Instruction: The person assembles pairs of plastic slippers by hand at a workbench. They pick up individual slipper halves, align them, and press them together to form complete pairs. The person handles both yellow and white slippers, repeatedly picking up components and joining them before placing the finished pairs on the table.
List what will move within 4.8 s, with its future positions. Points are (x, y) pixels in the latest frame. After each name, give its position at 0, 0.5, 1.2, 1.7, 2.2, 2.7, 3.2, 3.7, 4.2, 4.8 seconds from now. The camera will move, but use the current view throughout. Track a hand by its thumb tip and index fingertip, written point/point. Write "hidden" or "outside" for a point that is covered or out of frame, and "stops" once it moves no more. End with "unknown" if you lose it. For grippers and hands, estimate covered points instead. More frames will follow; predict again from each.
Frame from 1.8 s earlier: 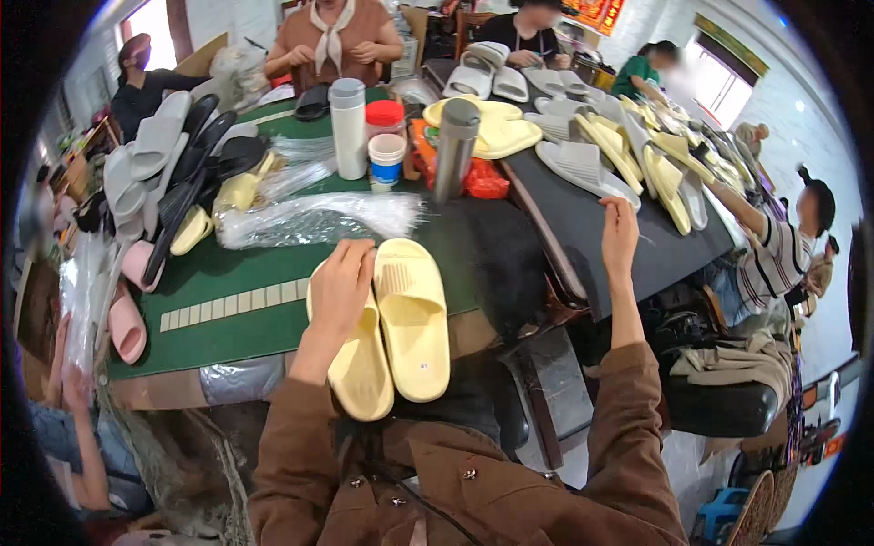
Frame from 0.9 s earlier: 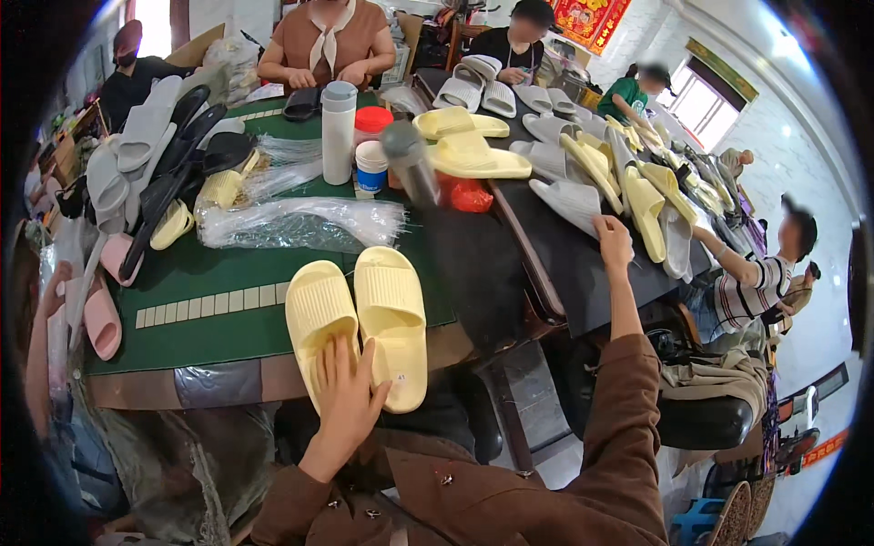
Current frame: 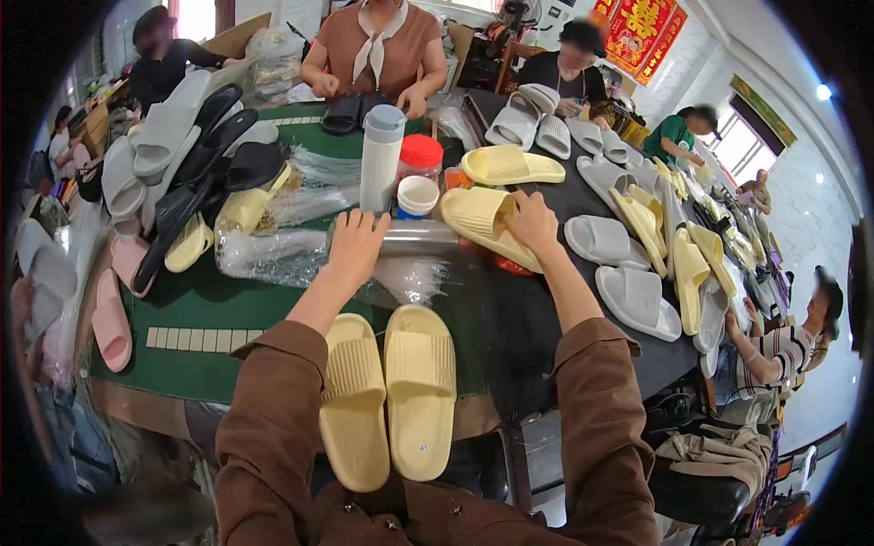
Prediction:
yellow slipper (left foot): (354, 400) (354, 400) (354, 400) (354, 400) (354, 400) (350, 385) (298, 384) (146, 355) (145, 363) (145, 363)
yellow slipper (right foot): (419, 392) (419, 392) (419, 392) (419, 392) (419, 392) (424, 387) (376, 379) (194, 331) (181, 338) (184, 350)
yellow slipper (left foot): (489, 227) (648, 168) (737, 225) (725, 265) (602, 306) (603, 326) (571, 337) (575, 339) (586, 347) (397, 425)
yellow slipper (right foot): (512, 167) (596, 174) (656, 223) (655, 248) (559, 246) (561, 269) (573, 272) (566, 274) (584, 282) (420, 369)
steel thermos bottle: (406, 238) (415, 221) (514, 192) (524, 197) (503, 219) stops
left hand: (368, 244)/(385, 215) (401, 229)/(425, 206) (501, 230)/(514, 221) (537, 237)/(540, 230) (444, 433)/(457, 392) (424, 423)/(401, 383) (357, 403)/(349, 370) (176, 358)/(173, 329) (199, 356)/(191, 334) (304, 410)/(269, 370)
right hand: (503, 214)/(514, 197) (658, 173)/(652, 163) (748, 263)/(755, 250) (712, 263)/(713, 249) (642, 314)/(641, 297) (620, 301)/(622, 289) (597, 309)/(585, 291) (583, 309)/(574, 292) (600, 313)/(591, 292) (444, 397)/(433, 360)

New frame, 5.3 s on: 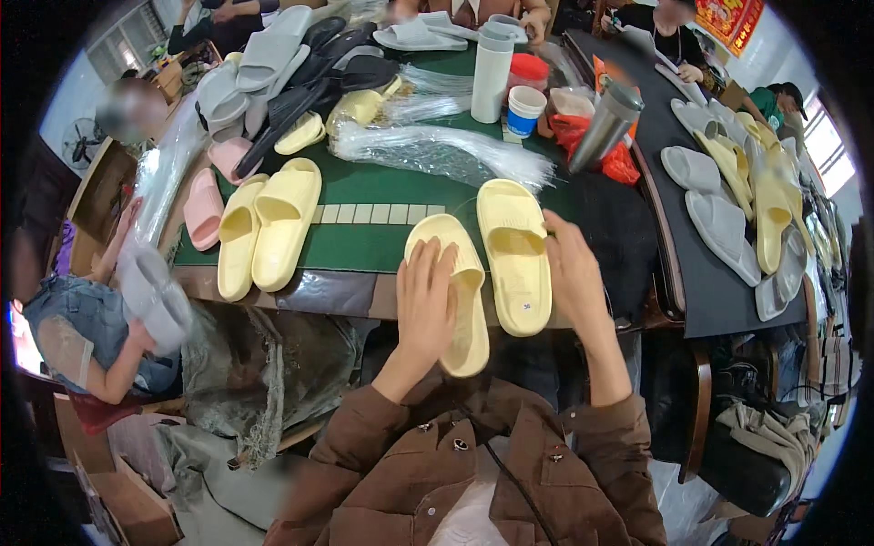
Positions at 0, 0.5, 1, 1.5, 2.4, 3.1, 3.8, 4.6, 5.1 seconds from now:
yellow slipper (left foot): (451, 293) (440, 266) (450, 275) (437, 274) (435, 269) (438, 276) (444, 273) stops
yellow slipper (right foot): (515, 255) (503, 272) (508, 280) stops
thin clear plastic tie: hidden hidden hidden (565, 335) (638, 267) (486, 332) hidden hidden hidden
left hand: (450, 288)/(451, 247) (419, 253)/(434, 216) (435, 261)/(451, 223) (536, 342)/(545, 333) (476, 322)/(482, 305) (427, 309)/(432, 293) (456, 288)/(447, 269) (493, 267)/(466, 267) (500, 288)/(471, 266)
right hand: (549, 243)/(550, 209) (533, 244)/(522, 224) (577, 233)/(564, 223) (655, 316)/(609, 338) (602, 290)/(587, 295) (544, 339)/(536, 332) (510, 305)/(517, 275) (495, 268)/(490, 264) (492, 266)/(486, 275)

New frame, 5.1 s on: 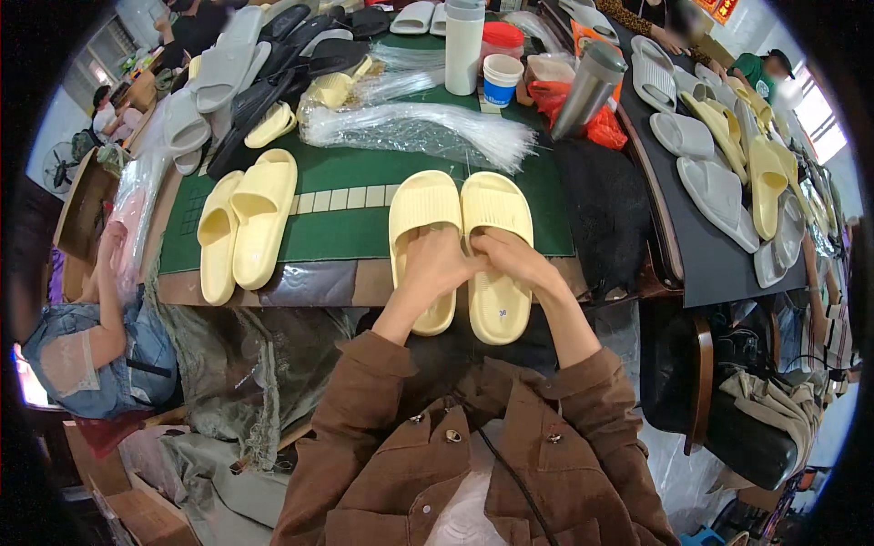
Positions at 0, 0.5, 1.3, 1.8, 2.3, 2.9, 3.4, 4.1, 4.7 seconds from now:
thin clear plastic tie: hidden hidden hidden hidden hidden (468, 162) (448, 162) (461, 164) (465, 166)
left hand: (487, 263)/(455, 243) (479, 242)/(456, 231) (487, 237)/(461, 239) (485, 246)/(459, 227) (455, 232)/(447, 208) (460, 165)/(462, 164) (432, 150)/(436, 150) (454, 164)/(456, 162) (456, 168)/(456, 165)
right hand: (476, 241)/(471, 251) (479, 247)/(482, 247) (478, 178)/(495, 177) (449, 169)/(448, 172) (476, 163)/(471, 166) (484, 154)/(474, 153) (470, 172)/(468, 168) (473, 165)/(472, 162) (477, 165)/(475, 161)

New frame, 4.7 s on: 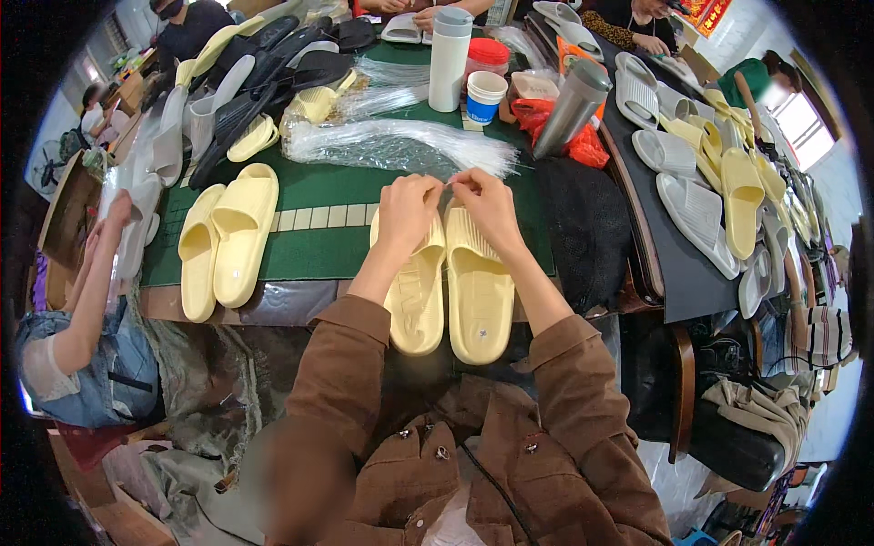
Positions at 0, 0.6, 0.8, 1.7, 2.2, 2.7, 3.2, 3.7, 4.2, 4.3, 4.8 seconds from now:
grey-white slipper (left foot): (695, 222) (695, 222) (695, 222) (695, 222) (692, 217) (672, 204) (655, 194) (664, 215) (664, 263) (665, 258) (665, 250)
grey-white slipper (right foot): (666, 153) (666, 153) (666, 153) (666, 153) (666, 153) (666, 153) (650, 144) (668, 158) (684, 210) (691, 213) (700, 215)
right hand: (458, 185)/(456, 180) (448, 186)/(450, 184) (452, 177)/(452, 176) (736, 238)/(730, 234) (707, 233)/(707, 218) (682, 209)/(681, 195) (682, 172)/(686, 157) (691, 195)/(686, 190) (684, 241)/(691, 239) (688, 241)/(693, 231) (686, 235)/(696, 229)

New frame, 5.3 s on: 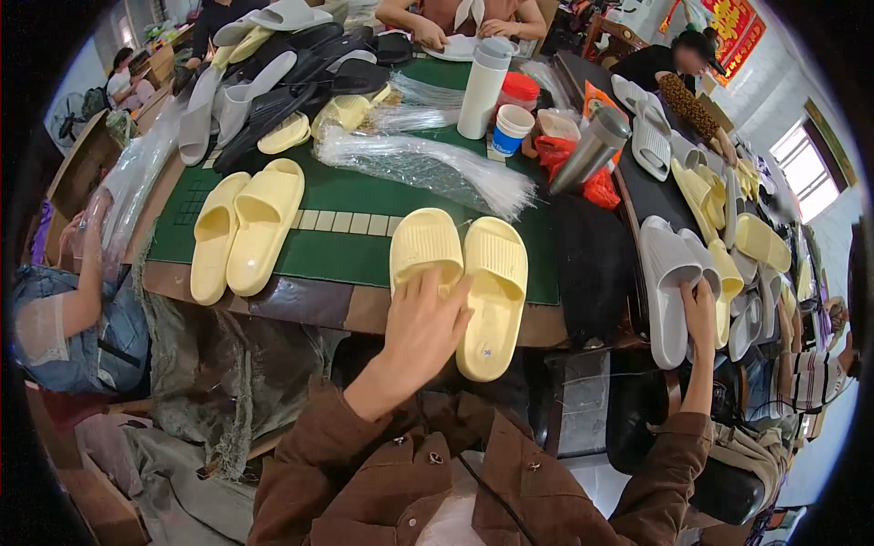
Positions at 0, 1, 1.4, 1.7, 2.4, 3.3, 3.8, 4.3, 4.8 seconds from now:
yellow slipper (left foot): (425, 273) (249, 226) (224, 223) stops
yellow slipper (right foot): (492, 298) (304, 223) (274, 217) stops
grey-white slipper (left foot): (665, 289) (675, 283) (656, 288) (479, 310) (418, 283) (404, 287) (413, 290) (429, 294) (439, 299)
grey-white slipper (right foot): (701, 262) hidden hidden (512, 227) (477, 261) (473, 291) stops
thin clear plastic tie: hidden hidden hidden hidden hidden hidden hidden (453, 201) (445, 222)
left hand: (469, 309)/(470, 276) (284, 239)/(287, 207) (254, 229)/(252, 205) (324, 220)/(324, 191) (394, 265)/(407, 227) (383, 270)/(405, 232) (394, 276)/(412, 236) (411, 279)/(433, 238) (444, 235)/(453, 216)
right hand: (686, 281)/(691, 279) (696, 279)/(696, 276) (678, 288)/(675, 291) (525, 281)/(528, 276) (517, 247)/(520, 228) (652, 99)/(639, 81) (497, 208)/(494, 202) (506, 201)/(506, 197) (495, 224)/(485, 219)

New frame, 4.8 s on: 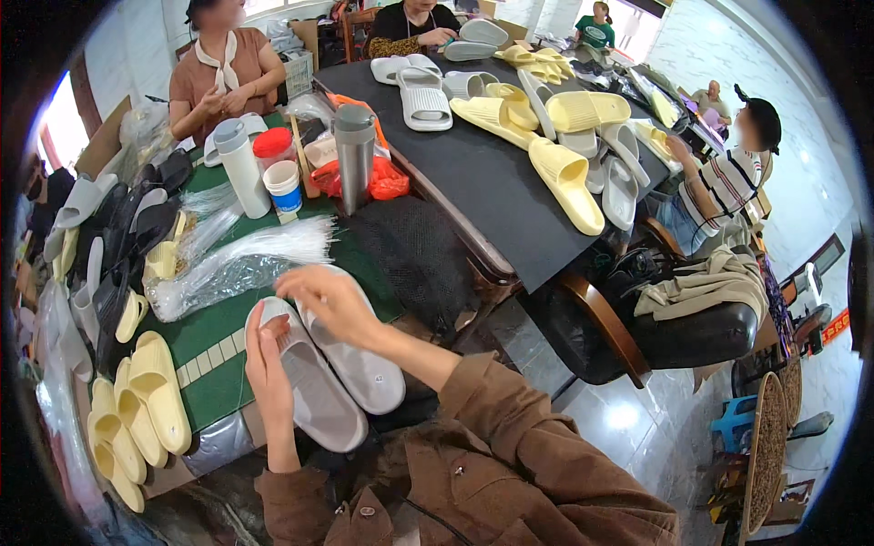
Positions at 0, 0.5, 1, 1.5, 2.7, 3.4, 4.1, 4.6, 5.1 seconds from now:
grey-white slipper (right foot): (355, 348) (355, 348) (355, 348) (355, 348) (363, 330) (364, 329) (348, 323) (349, 332) (349, 334)
thin clear plastic tie: (255, 321) (275, 346) (331, 348) (321, 358) (340, 369) hidden hidden hidden hidden
left hand: (262, 331)/(265, 307) (241, 339)/(258, 334) (326, 387)/(343, 387) (325, 397)/(334, 384) (334, 393)/(337, 395) (378, 430)/(358, 404) (402, 408)/(397, 387) (384, 412)/(384, 410) (287, 420)/(356, 410)
right hand: (293, 293)/(284, 294) (303, 349)/(297, 365) (318, 301)/(305, 319) (322, 324)/(304, 325) (339, 331)/(338, 320) (339, 337)/(343, 330) (327, 335)/(330, 324) stops

